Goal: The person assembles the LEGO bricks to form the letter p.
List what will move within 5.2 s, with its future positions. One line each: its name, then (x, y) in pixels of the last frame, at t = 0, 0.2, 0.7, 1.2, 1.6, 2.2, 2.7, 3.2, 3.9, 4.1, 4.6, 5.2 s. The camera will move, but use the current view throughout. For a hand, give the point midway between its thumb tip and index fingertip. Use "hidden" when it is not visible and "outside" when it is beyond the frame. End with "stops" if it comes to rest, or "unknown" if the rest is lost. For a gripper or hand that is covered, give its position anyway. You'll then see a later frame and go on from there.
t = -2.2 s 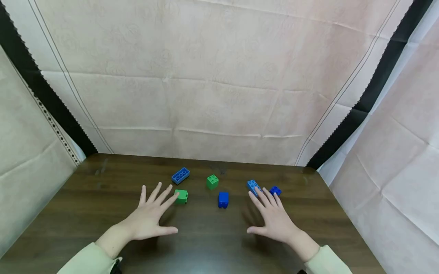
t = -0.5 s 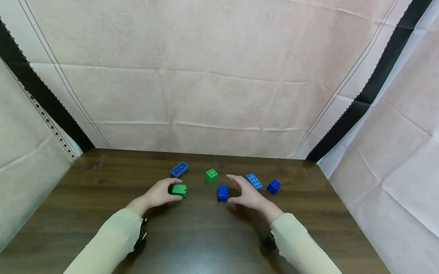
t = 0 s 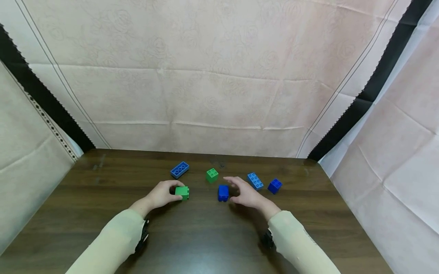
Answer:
green square brick: (182, 193) (182, 192) (182, 193) (182, 192) (182, 192) (181, 191) (185, 194) (186, 199) (189, 205) (190, 207) (193, 211) (198, 214)
dark blue square brick: (223, 193) (223, 193) (224, 193) (225, 195) (226, 195) (228, 193) (230, 192) (231, 192) (231, 192) (230, 194) (230, 199) (224, 205)
left hand: (182, 192) (182, 192) (182, 192) (182, 192) (181, 192) (180, 189) (182, 194) (184, 199) (187, 206) (188, 208) (192, 213) (197, 215)
right hand: (225, 188) (226, 188) (223, 190) (223, 194) (224, 194) (228, 193) (230, 192) (231, 192) (230, 193) (229, 195) (228, 200) (223, 206)

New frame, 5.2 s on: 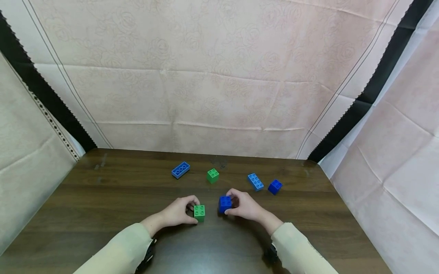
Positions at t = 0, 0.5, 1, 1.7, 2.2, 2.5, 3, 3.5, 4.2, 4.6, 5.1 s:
green square brick: (199, 213) (200, 214) (203, 214) (206, 215) (206, 214) (207, 216) (207, 218) stops
dark blue square brick: (225, 205) (222, 207) (223, 207) (221, 204) (217, 202) (213, 203) (210, 206) stops
right hand: (223, 205) (220, 207) (222, 206) (220, 205) (216, 203) (212, 204) (209, 207) (208, 208) stops

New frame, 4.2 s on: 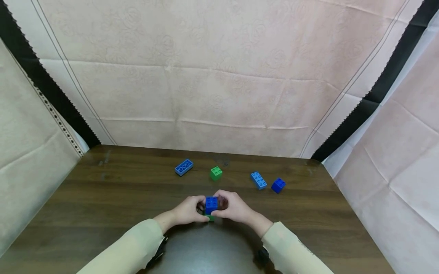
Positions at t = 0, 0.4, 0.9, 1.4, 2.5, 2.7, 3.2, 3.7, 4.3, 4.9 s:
right hand: (210, 207) (210, 208) (208, 208) (208, 208) (208, 210) (208, 210) (215, 203) (245, 180) (257, 180) (258, 183)

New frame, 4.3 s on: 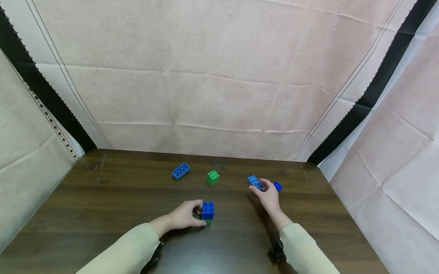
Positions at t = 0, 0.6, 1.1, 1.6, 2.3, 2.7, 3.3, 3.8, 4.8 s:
light blue long brick: (254, 182) (255, 183) (254, 184) (249, 188) (245, 189) (241, 189) (233, 193) (226, 196) (218, 204)
right hand: (253, 183) (255, 186) (254, 187) (251, 191) (247, 191) (241, 190) (234, 195) (227, 197) (219, 203)

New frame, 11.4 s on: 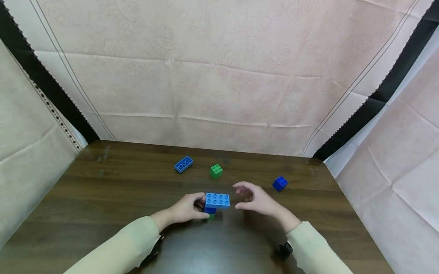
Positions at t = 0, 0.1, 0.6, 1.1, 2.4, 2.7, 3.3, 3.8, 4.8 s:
left hand: (207, 210) (207, 210) (207, 210) (208, 208) (210, 202) stops
right hand: (233, 196) (238, 193) (257, 186) (267, 184) (283, 177) (286, 176) (281, 180) (279, 183) (272, 175)

